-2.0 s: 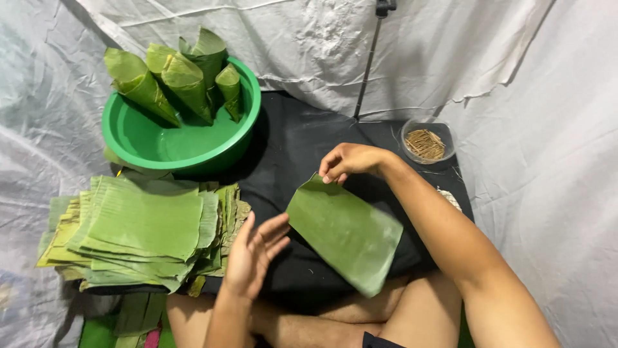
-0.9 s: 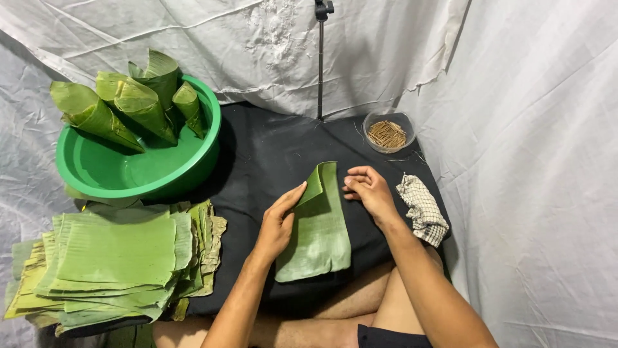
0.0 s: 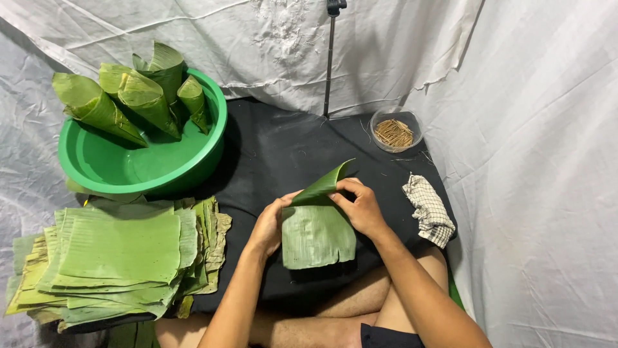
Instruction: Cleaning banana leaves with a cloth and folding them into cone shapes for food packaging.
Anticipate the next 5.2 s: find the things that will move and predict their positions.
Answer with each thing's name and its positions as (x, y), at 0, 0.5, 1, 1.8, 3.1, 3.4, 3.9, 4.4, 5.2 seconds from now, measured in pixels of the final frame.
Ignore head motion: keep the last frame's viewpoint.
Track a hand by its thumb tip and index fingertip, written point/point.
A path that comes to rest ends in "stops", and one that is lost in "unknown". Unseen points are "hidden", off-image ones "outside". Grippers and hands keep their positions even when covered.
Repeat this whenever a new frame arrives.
green banana leaf piece: (319, 220) (321, 212) (334, 216) (315, 177) (333, 214) (337, 203) (355, 154) (355, 158) (334, 174)
left hand: (292, 201)/(306, 187) (294, 200)/(298, 183) (309, 215)/(314, 197) (297, 195)/(299, 183) (327, 209)/(335, 205) (347, 215)/(351, 199) (364, 165)/(367, 152) (364, 169)/(368, 155) (346, 185)/(348, 170)
right hand: (329, 197)/(328, 191) (352, 178)/(350, 170) (358, 207)/(343, 182) (330, 217)/(331, 180) (330, 227)/(333, 228) (337, 225)/(338, 201) (401, 134)/(398, 131) (383, 132)/(382, 134) (369, 157)/(372, 145)

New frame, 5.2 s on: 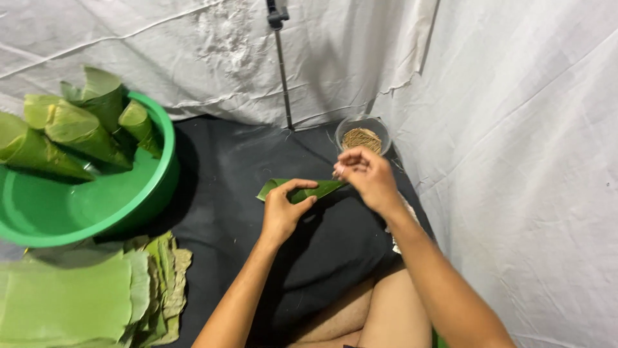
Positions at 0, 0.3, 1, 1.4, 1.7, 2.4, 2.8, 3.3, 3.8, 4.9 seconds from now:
green banana leaf piece: (302, 191) (278, 223) (273, 225) (272, 228) (272, 230) (273, 231) (273, 231) (273, 228) (276, 223) (274, 191)
thin wooden toothpick: (337, 175) (306, 212) (300, 220) (296, 221) (293, 224) (293, 227) (291, 226) (296, 222) (293, 221) (277, 200)
left hand: (316, 202)/(317, 185) (291, 233)/(294, 217) (288, 236)/(291, 220) (285, 238)/(289, 222) (284, 239)/(288, 224) (285, 241)/(289, 227) (285, 240)/(289, 225) (280, 240)/(287, 219) (276, 237)/(284, 213) (271, 212)/(266, 196)
right hand: (337, 170)/(340, 157) (307, 214)/(309, 209) (305, 220)/(302, 219) (306, 217)/(302, 220) (304, 220)/(300, 224) (303, 225)/(300, 229) (303, 226)/(298, 229) (305, 223)/(300, 221) (308, 221)/(304, 212) (288, 227)/(291, 217)

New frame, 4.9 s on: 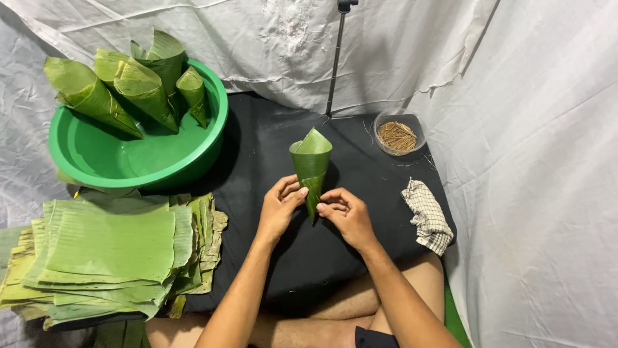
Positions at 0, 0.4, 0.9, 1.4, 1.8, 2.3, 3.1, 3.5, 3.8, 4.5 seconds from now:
green banana leaf piece: (311, 172) (318, 178) (314, 168) (316, 181) (314, 166) (309, 167) (336, 181) (325, 178) (327, 183) (318, 183)
thin wooden toothpick: (313, 181) (319, 185) (318, 187) (317, 183) (315, 180) (313, 176) (328, 182) (319, 174) (322, 180) (311, 176)
left hand: (308, 191)/(302, 176) (315, 200)/(309, 183) (323, 204)/(313, 190) (317, 198)/(308, 179) (322, 199)/(311, 180) (314, 193)/(309, 182) (313, 198)/(311, 183) (288, 179)/(288, 170) (290, 181)/(289, 171) (309, 190)/(298, 170)
right hand: (320, 208)/(323, 199) (324, 201)/(330, 189) (325, 201)/(331, 186) (324, 204)/(323, 189) (324, 203)/(324, 188) (325, 203)/(325, 189) (351, 188)/(361, 170) (361, 183)/(356, 173) (351, 190)/(351, 177) (340, 198)/(339, 193)

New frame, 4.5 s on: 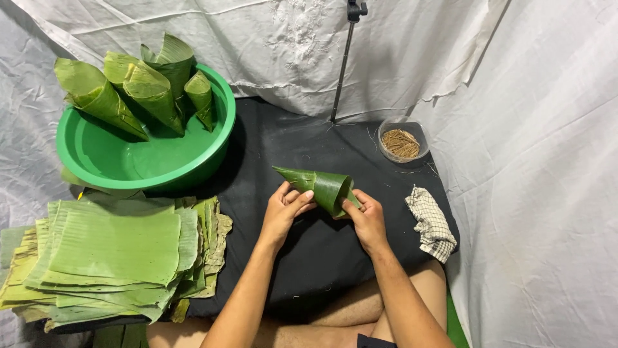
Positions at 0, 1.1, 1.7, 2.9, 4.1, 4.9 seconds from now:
green banana leaf piece: (321, 188) (320, 186) (322, 177) (324, 178) (330, 199) (320, 194)
thin wooden toothpick: (314, 180) (323, 184) (326, 186) (326, 187) (336, 196) (328, 192)
left hand: (312, 194)/(301, 174) (313, 193)/(310, 179) (319, 195)/(318, 183) (317, 198)/(315, 183) (314, 196)/(318, 190) (293, 192)/(293, 185)
right hand: (343, 202)/(342, 197) (338, 201)/(333, 194) (339, 198)/(339, 185) (339, 199)/(337, 186) (359, 191)/(353, 199) (357, 192)/(352, 194)

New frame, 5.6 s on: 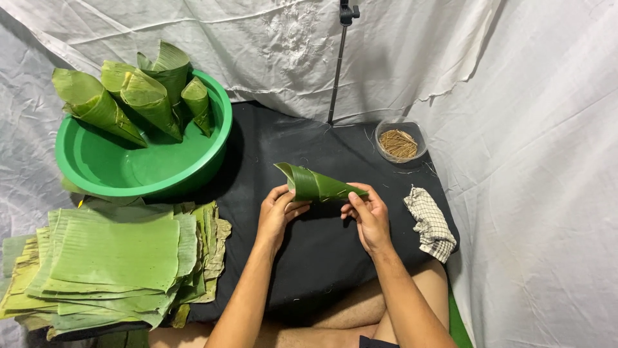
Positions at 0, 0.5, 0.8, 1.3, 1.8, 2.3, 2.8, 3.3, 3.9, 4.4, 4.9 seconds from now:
green banana leaf piece: (316, 187) (303, 193) (301, 190) (305, 169) (308, 173) (310, 171) (314, 170) (315, 176) (317, 182) (305, 166) (314, 173)
thin wooden toothpick: (318, 187) (299, 193) (299, 190) (305, 170) (308, 175) (313, 184) (318, 188) hidden hidden (310, 176) (317, 179)
left hand: (295, 190)/(294, 186) (293, 200)/(289, 189) (289, 194)/(291, 188) (308, 199)/(293, 176) (312, 201)/(303, 183) (319, 206)/(307, 189) (324, 212)/(315, 191) (323, 207)/(313, 189) (321, 207)/(313, 192) (319, 203)/(311, 190) (321, 208)/(317, 193)
right hand: (351, 195)/(349, 186) (353, 195)/(348, 186) (352, 195)/(348, 188) (327, 214)/(329, 204) (321, 223)/(323, 216) (321, 221)/(322, 211) (322, 220)/(325, 211) (325, 211)/(326, 199) (328, 211)/(325, 199) (328, 212)/(325, 198) (333, 208)/(331, 198)

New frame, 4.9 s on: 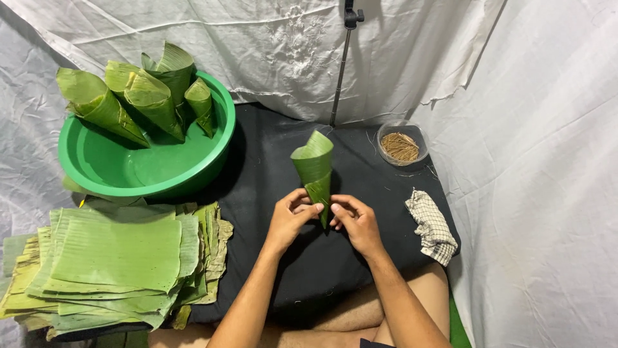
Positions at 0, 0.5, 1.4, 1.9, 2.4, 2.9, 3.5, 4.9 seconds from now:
green banana leaf piece: (316, 173) (343, 198) (345, 194) (341, 188) (344, 186) (336, 200) (326, 217) (326, 197)
thin wooden toothpick: (319, 180) (336, 205) (337, 198) (336, 187) (339, 185) (333, 202) hidden hidden
left hand: (322, 208)/(318, 193) (333, 233)/(335, 218) (324, 218)/(327, 209) (305, 196)/(305, 190) (294, 189)/(300, 187) (315, 198)/(318, 200) (325, 206)/(324, 210) (329, 214)/(318, 193)
right hand: (334, 208)/(332, 199) (343, 201)/(341, 201) (358, 197)/(357, 188) (358, 199)/(357, 190) (360, 197)/(359, 190) (354, 198)/(352, 191) (335, 208)/(334, 201) (337, 204)/(332, 199)

